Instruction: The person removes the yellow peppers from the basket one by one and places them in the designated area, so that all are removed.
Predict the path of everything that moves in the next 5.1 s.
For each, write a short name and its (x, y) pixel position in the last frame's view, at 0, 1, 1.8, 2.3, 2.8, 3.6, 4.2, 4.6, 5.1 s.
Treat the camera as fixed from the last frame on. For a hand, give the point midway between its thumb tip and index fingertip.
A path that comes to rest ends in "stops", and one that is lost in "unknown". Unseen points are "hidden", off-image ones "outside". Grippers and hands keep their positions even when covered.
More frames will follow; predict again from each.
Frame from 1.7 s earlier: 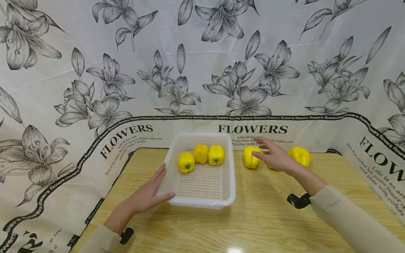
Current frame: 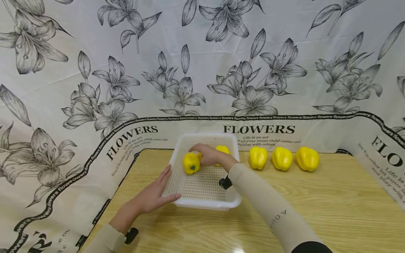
yellow bell pepper: (192, 163) (189, 170) (193, 168) (194, 158) (200, 156) (216, 157) (234, 159) (243, 160) (254, 171)
right hand: (201, 157) (197, 166) (197, 163) (199, 151) (206, 149) (224, 149) (242, 151) (251, 152) (264, 163)

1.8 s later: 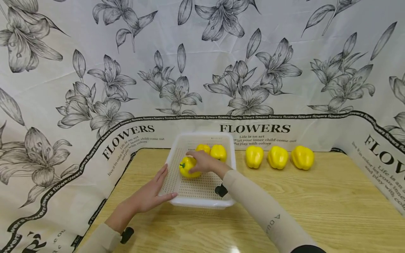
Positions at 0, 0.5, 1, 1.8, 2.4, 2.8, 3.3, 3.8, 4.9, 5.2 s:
yellow bell pepper: (189, 167) (190, 157) (196, 155) (212, 156) (230, 158) (238, 159) (250, 170) (254, 179) stops
right hand: (193, 163) (196, 151) (203, 148) (220, 148) (238, 150) (247, 151) (260, 162) (264, 170) stops

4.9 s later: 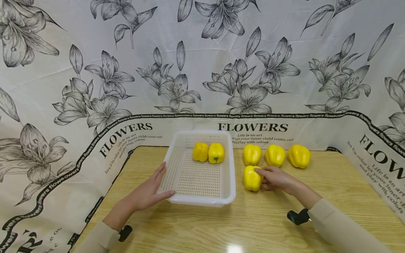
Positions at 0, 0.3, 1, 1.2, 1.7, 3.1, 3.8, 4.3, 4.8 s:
yellow bell pepper: (216, 153) (216, 153) (216, 153) (216, 153) (216, 153) (215, 154) (211, 161) (208, 160) (207, 150)
right hand: (261, 172) (261, 171) (269, 165) (267, 162) (253, 154) (223, 151) (216, 157) (214, 157) (214, 146)

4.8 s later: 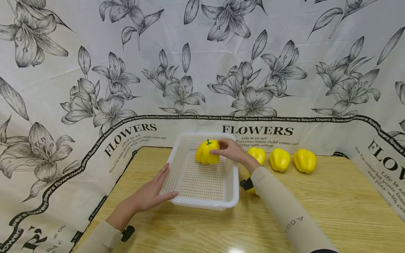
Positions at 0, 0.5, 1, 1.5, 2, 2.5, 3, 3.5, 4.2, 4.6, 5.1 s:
yellow bell pepper: (211, 152) (218, 141) (222, 144) (226, 146) (233, 150) (248, 155) (264, 159) (275, 162) (282, 182) stops
right hand: (218, 148) (227, 137) (231, 139) (233, 143) (242, 145) (257, 148) (271, 153) (285, 156) (291, 175) (291, 178) (290, 175)

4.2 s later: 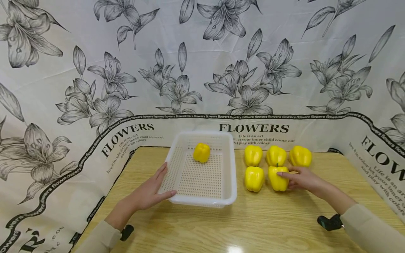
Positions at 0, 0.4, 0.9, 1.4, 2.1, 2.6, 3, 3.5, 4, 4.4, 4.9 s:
right hand: (288, 172) (288, 175) (286, 172) (291, 165) (281, 158) (254, 154) (233, 150) (214, 146) (205, 142) (204, 143) (206, 146)

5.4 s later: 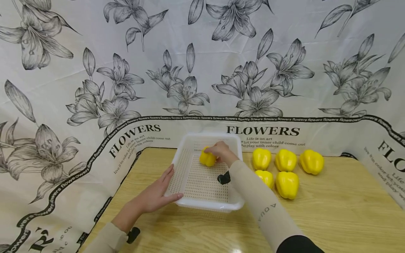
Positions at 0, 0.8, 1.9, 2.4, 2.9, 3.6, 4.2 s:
yellow bell pepper: (208, 157) (210, 159) (212, 163) (209, 166) (209, 166) (206, 154) (211, 153)
right hand: (215, 150) (218, 153) (219, 160) (214, 161) (212, 160) (212, 153) (217, 151)

